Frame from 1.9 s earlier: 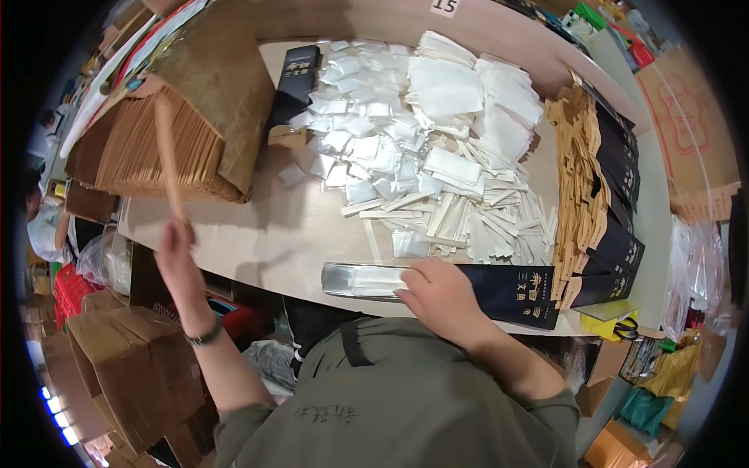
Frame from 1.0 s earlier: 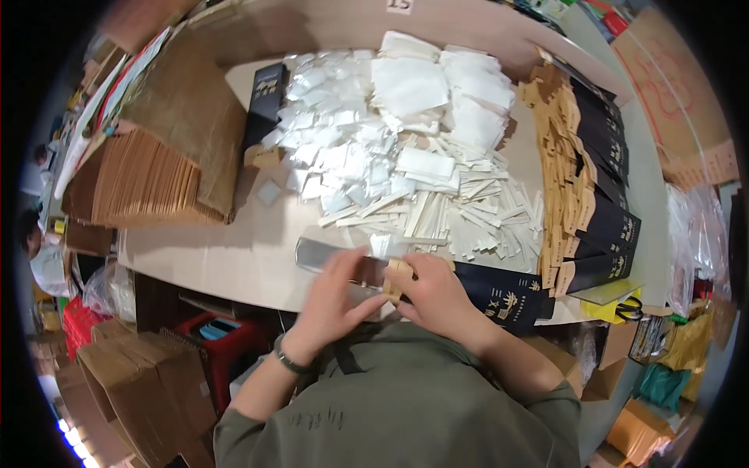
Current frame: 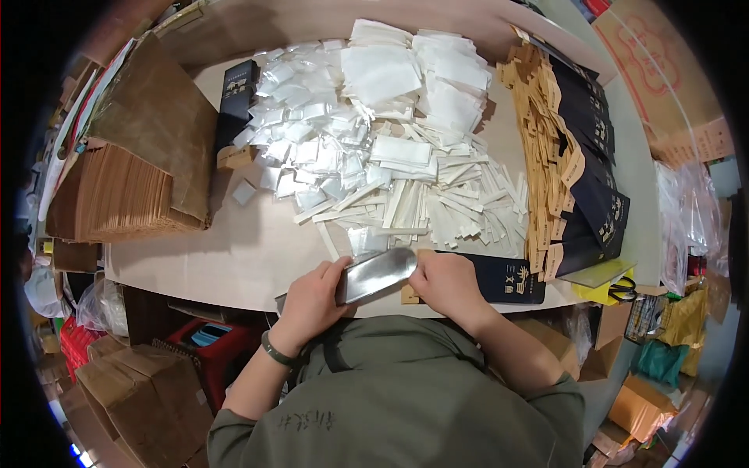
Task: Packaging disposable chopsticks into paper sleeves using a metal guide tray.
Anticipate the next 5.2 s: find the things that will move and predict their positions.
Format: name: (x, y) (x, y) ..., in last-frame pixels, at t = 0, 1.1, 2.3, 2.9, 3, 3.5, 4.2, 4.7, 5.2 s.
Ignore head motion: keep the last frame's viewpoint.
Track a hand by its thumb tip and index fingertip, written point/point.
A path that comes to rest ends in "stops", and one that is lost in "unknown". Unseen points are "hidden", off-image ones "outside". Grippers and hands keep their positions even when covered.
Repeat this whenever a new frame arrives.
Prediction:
metal guide tray: (377, 275) (326, 290) (326, 290) (326, 290) (305, 271) (342, 240) (385, 244) (337, 280) (337, 280)
navy paper sleeve: (482, 278) (447, 280) (467, 278) (460, 279) (460, 277) hidden hidden hidden hidden
navy paper sleeve: hidden hidden hidden hidden hidden (477, 285) (485, 281) (449, 287) (449, 287)
folded white napkin: hidden (405, 150) (340, 276) hidden hidden hidden hidden hidden hidden
small clear plastic packet: hidden hidden hidden hidden hidden hidden (386, 270) (386, 270) (326, 250)
left hand: (347, 306)/(347, 265) (332, 282)/(320, 265) (263, 296)/(264, 294) (362, 263)/(361, 253) (374, 264)/(372, 249) (344, 286)/(327, 272) (356, 279)/(344, 249) (368, 268)/(351, 240) (319, 253)/(316, 249)
right hand: (412, 272)/(422, 275) (416, 153)/(420, 150) (395, 305)/(394, 279) (380, 293)/(378, 267) (379, 290)/(375, 265) (494, 198)/(506, 191) (410, 267)/(424, 269) (417, 236)/(431, 236) (439, 209)/(447, 208)

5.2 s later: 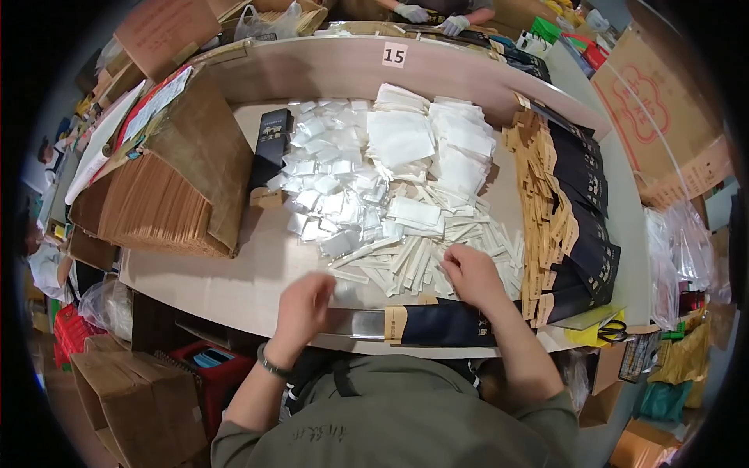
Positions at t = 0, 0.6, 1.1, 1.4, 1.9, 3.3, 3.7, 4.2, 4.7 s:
metal guide tray: (349, 323) (349, 323) (349, 323) (349, 323) (349, 323) (349, 323) (372, 316) (424, 312) (387, 252)
navy paper sleeve: (447, 325) (447, 325) (447, 325) (447, 331) (465, 329) (460, 334) (476, 323) hidden hidden
folded white napkin: hidden (408, 205) (349, 319) (356, 319) (358, 318) (358, 318) hidden hidden hidden
small clear plastic packet: (339, 292) (350, 326) hidden hidden hidden hidden hidden hidden hidden
left hand: (333, 294)/(331, 290) (182, 210)/(181, 206) (176, 205)/(175, 200) (200, 200)/(198, 199) (204, 195)/(199, 199) (348, 312)/(345, 304) (350, 314)/(345, 300) (411, 354)/(409, 332) (373, 300)/(358, 289)
right hand: (442, 261)/(449, 261) (414, 223)/(420, 222) (355, 325)/(361, 319) (375, 326)/(377, 316) (391, 325)/(399, 322) (389, 343)/(386, 320) (414, 321)/(419, 311) (431, 348)/(433, 321) (405, 322)/(425, 326)

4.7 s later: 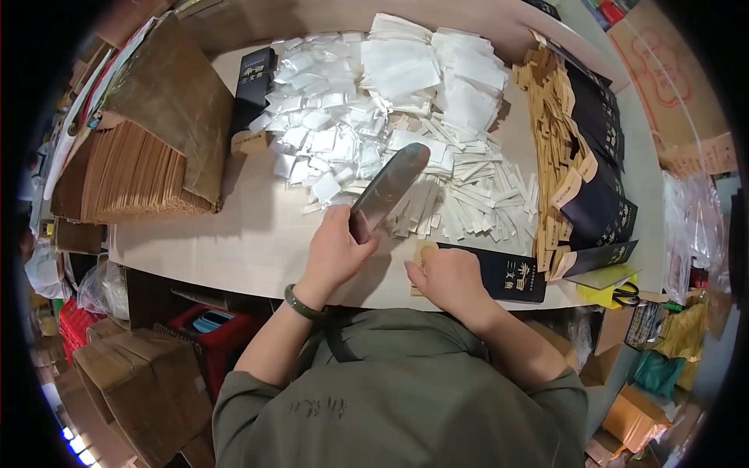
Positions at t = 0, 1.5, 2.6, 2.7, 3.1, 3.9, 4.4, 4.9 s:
metal guide tray: (389, 192) (320, 271) (320, 271) (320, 271) (320, 271) (319, 226) (318, 233) (385, 254)
navy paper sleeve: (487, 274) (454, 274) (475, 273) (473, 273) (461, 277) hidden hidden hidden
folded white napkin: hidden (420, 147) (343, 264) (343, 264) hidden hidden hidden hidden
left hand: (374, 246)/(356, 234) (283, 248)/(276, 227) (269, 278)/(268, 275) (289, 273)/(287, 270) (364, 273)/(363, 256) (295, 260)/(274, 238) (300, 267)/(279, 245) (365, 311)/(365, 276)
right hand: (410, 270)/(432, 274) (433, 151)/(436, 149) (400, 298)/(402, 275) (396, 296)/(399, 275) (385, 290)/(384, 268) (581, 235)/(591, 172) (582, 143)/(586, 131) (455, 284)/(458, 244)

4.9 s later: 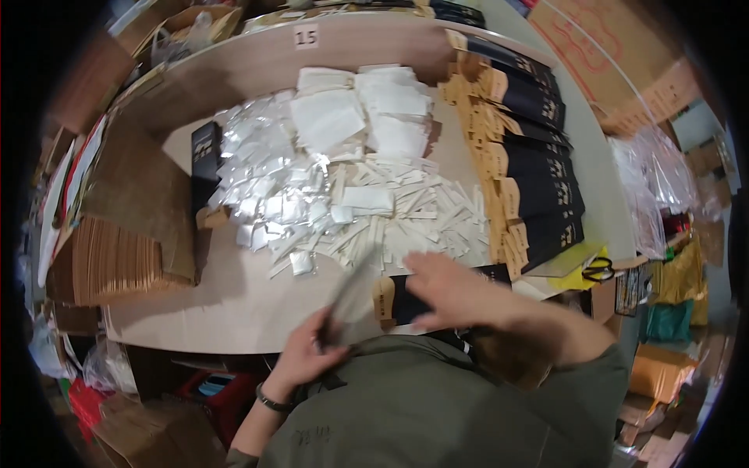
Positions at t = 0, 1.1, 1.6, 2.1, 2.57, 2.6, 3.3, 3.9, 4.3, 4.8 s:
metal guide tray: (349, 295) (326, 313) (326, 313) (326, 313) (326, 313) (326, 313) (326, 313) (326, 313) (336, 280) (348, 289)
navy paper sleeve: (442, 296) (421, 295) (421, 295) (421, 295) (421, 295) (421, 295) (433, 291) (428, 299) (539, 230) hidden
folded white napkin: hidden (370, 196) (370, 196) (371, 192) (324, 312) (323, 312) (325, 310) hidden hidden hidden
small clear plastic packet: (302, 263) (305, 263) (277, 293) (315, 314) hidden hidden hidden hidden hidden hidden
paper-wrapped toothpick: hidden hidden hidden (380, 176) (328, 313) (327, 313) (332, 310) hidden hidden hidden
left hand: (343, 350)/(336, 319) (310, 289)/(297, 261) (288, 290)/(284, 279) (255, 304)/(239, 293) (147, 249)/(143, 246) (146, 250)/(143, 247) (248, 336)/(247, 333) (347, 310)/(341, 290) (310, 318)/(298, 302) (335, 335)/(324, 314)
right hand: (420, 308)/(413, 272) (461, 211)/(467, 208) (401, 198)/(406, 198) (383, 202)/(385, 199) (345, 314)/(344, 308) (346, 314)/(345, 307) (383, 325)/(385, 308) (368, 322)/(358, 300) (449, 243)/(458, 240) (379, 313)/(396, 302)

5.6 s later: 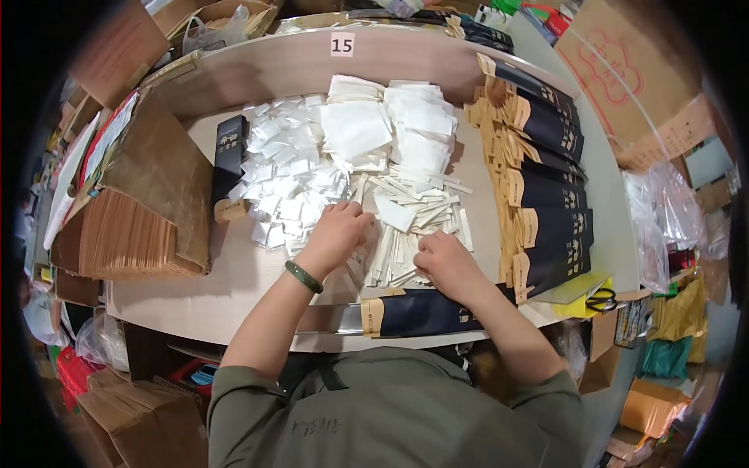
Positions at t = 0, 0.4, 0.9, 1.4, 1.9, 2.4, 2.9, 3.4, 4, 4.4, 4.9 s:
metal guide tray: (328, 318) (328, 318) (328, 318) (328, 318) (328, 318) (328, 318) (328, 318) (332, 298) (445, 352) (363, 302) (330, 317)
navy paper sleeve: (424, 314) (424, 314) (424, 314) (424, 314) (424, 314) (431, 309) (435, 315) (454, 315) hidden hidden hidden
navy paper sleeve: hidden hidden hidden hidden hidden hidden hidden hidden (462, 311) (458, 308) (440, 314)
pair of wooden chopsticks: hidden hidden hidden hidden (142, 240) (299, 316) (347, 313) hidden hidden hidden hidden
folded white napkin: (394, 213) (389, 206) (315, 320) (335, 313) (335, 313) (322, 307) hidden hidden hidden hidden hidden
left hand: (359, 238)/(368, 224) (325, 289)/(332, 281) (252, 299)/(242, 286) (177, 228)/(169, 228) (156, 283)/(153, 275) (261, 323)/(263, 320) (337, 304)/(336, 290) (347, 339)/(341, 299) (392, 369)/(399, 342) (337, 334)/(328, 301) (373, 254)/(367, 214)
right hand: (422, 270)/(425, 266) (398, 221)/(404, 221) (335, 323)/(339, 319) (360, 318)/(364, 313) (357, 324)/(355, 317) (376, 335)/(379, 319) (374, 333)/(372, 310) (374, 324)/(363, 308) (400, 328)/(406, 308) (396, 308)/(404, 309) (372, 205)/(366, 179)

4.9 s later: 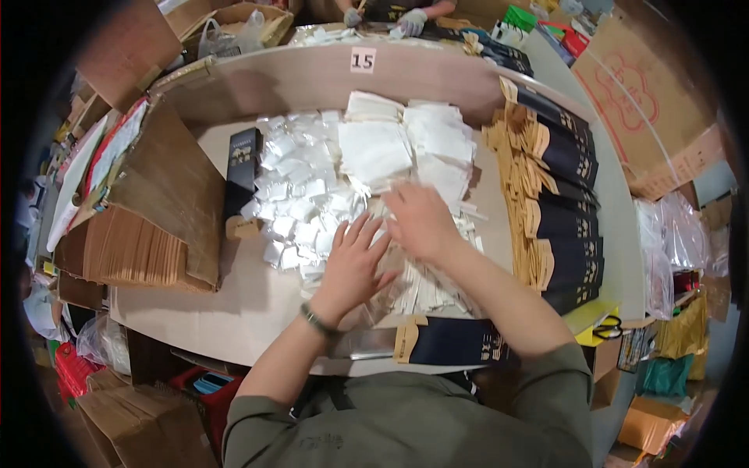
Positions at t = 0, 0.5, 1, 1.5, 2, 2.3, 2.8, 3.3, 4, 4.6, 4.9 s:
pair of wooden chopsticks: hidden hidden hidden hidden hidden hidden hidden hidden (264, 288) (323, 337) (381, 333)
folded white napkin: hidden hidden hidden hidden hidden (405, 247) (397, 262) (335, 333) (338, 332) (338, 332) hidden
stack of white napkins: (376, 150) (374, 162) (389, 249) (393, 240) stops
small clear plastic packet: hidden hidden hidden hidden (323, 336) (340, 339) (331, 338) hidden hidden hidden hidden
paper-wrapped toothpick: hidden hidden hidden hidden hidden hidden (388, 284) (339, 335) (351, 336) (351, 336) hidden
left hand: (390, 278)/(386, 238) (357, 244)/(357, 216) (354, 241)/(358, 212) (361, 219)/(364, 205) (324, 335)/(318, 324) (351, 344)/(340, 325) (276, 219)/(263, 202) (162, 242)/(157, 243) (227, 328)/(233, 321) (275, 335)/(279, 330) (364, 333)/(364, 327)
right hand: (392, 229)/(387, 203) (385, 184)/(366, 143) (395, 285)/(380, 228) (461, 224)/(464, 221) (458, 257)/(454, 248) (425, 261)/(424, 257) (382, 288)/(386, 283) (352, 348)/(357, 338) (414, 362)/(423, 340) (413, 360)/(418, 340) (404, 359)/(407, 340)

